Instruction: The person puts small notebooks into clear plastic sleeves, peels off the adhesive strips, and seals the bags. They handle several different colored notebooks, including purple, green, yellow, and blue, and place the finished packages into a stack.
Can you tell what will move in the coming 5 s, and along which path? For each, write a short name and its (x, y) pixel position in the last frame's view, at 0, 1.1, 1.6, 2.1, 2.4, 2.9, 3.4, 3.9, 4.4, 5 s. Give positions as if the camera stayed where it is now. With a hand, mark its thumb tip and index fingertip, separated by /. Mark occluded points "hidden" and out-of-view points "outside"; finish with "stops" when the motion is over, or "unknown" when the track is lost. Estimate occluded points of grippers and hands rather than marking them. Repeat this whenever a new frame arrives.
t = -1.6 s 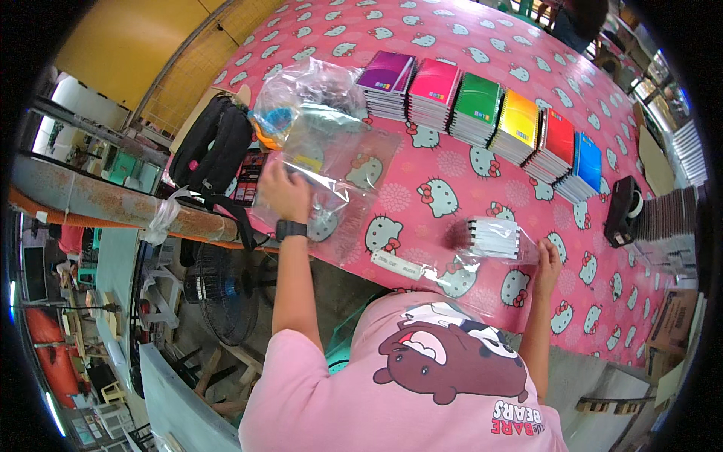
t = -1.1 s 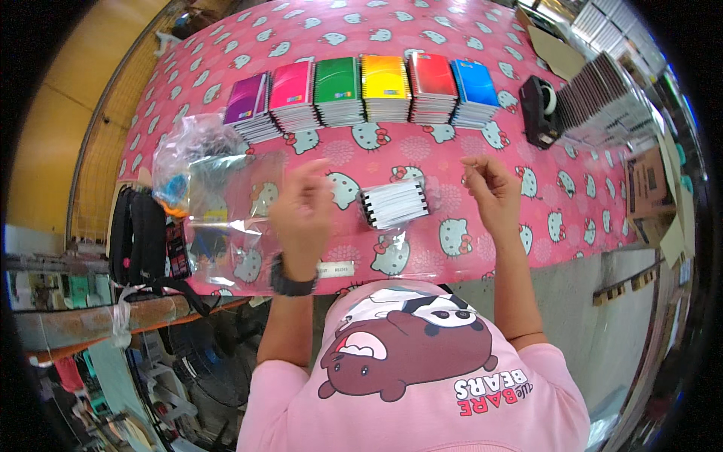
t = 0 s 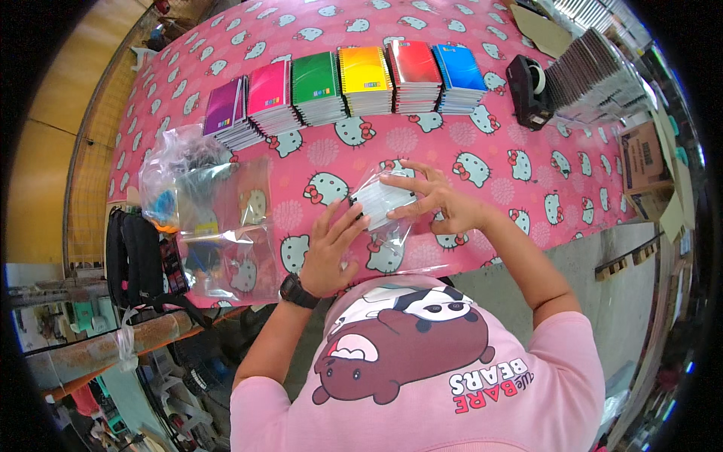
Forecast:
bundle of small spiral notebooks in clear plastic wrap: (382, 200) (380, 204) (381, 202) (386, 199) (383, 203) (381, 208) (384, 205) (381, 197) (393, 186) (384, 200)
left hand: (351, 257)/(368, 219) (356, 244)/(393, 212) (357, 237)/(393, 209) (370, 247)/(392, 203) (374, 184)/(374, 174) (366, 234)/(369, 216) (382, 225)/(377, 220) (393, 213)/(352, 168) (398, 184)/(382, 163) (379, 202)/(380, 186)
right hand: (430, 228)/(393, 220) (541, 96)/(541, 102) (435, 147)/(436, 148) (413, 188)/(426, 162) (375, 170)/(371, 163) (390, 226)/(383, 217) (391, 224)/(393, 214) (404, 207)/(400, 189) (402, 173)/(393, 159) (396, 186)/(393, 178)

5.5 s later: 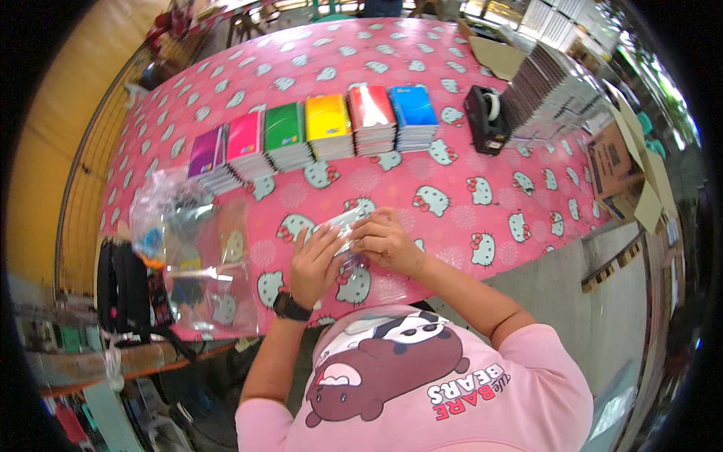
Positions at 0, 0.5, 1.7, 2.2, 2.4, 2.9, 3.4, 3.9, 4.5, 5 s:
bundle of small spiral notebooks in clear plastic wrap: (346, 234) (344, 230) (348, 220) (348, 221) (348, 222) (356, 245) (350, 240) (346, 241) (348, 243) (349, 246)
left hand: (342, 259)/(346, 242) (341, 254)/(344, 239) (350, 240)/(338, 224) (347, 233)/(316, 199) (344, 232)/(315, 200) (356, 262)/(345, 234) (354, 270)/(325, 215) (354, 265)/(319, 205) (352, 267)/(329, 206) (332, 252)/(334, 206)
right hand: (359, 249)/(358, 246) (497, 130)/(502, 136) (353, 226)/(367, 242) (366, 229)/(366, 243) (361, 238)/(364, 248) (375, 212)/(351, 233) (362, 257)/(364, 208) (352, 265)/(354, 259) (348, 233)/(346, 223) (366, 231)/(361, 220)

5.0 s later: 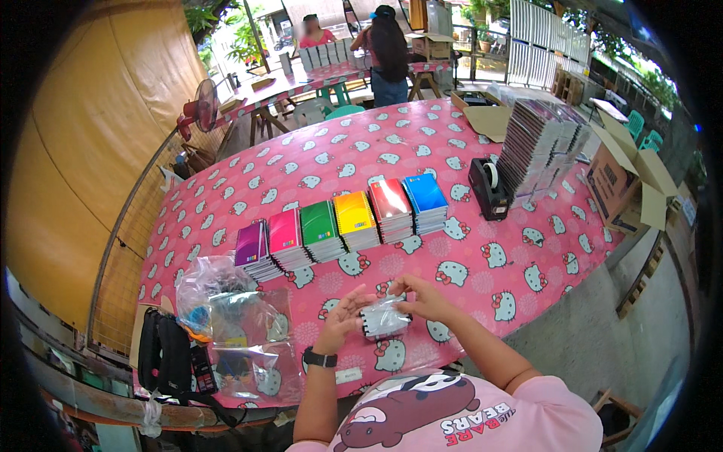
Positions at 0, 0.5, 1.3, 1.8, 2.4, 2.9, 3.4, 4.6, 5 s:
left hand: (370, 325)/(368, 288) (390, 298)/(391, 292) (389, 336)/(387, 310) (383, 330)/(382, 321) (375, 314)/(349, 290) (403, 353)/(394, 324) (406, 349)/(399, 324) (403, 355)/(399, 319) (406, 345)/(407, 310)
right hand: (397, 306)/(392, 297) (406, 297)/(401, 286) (400, 345)/(388, 316) (390, 332)/(393, 323) (383, 316)/(390, 309) (441, 245)/(439, 241) (512, 188)/(514, 195) (387, 323)/(394, 305) (391, 312)/(400, 295)

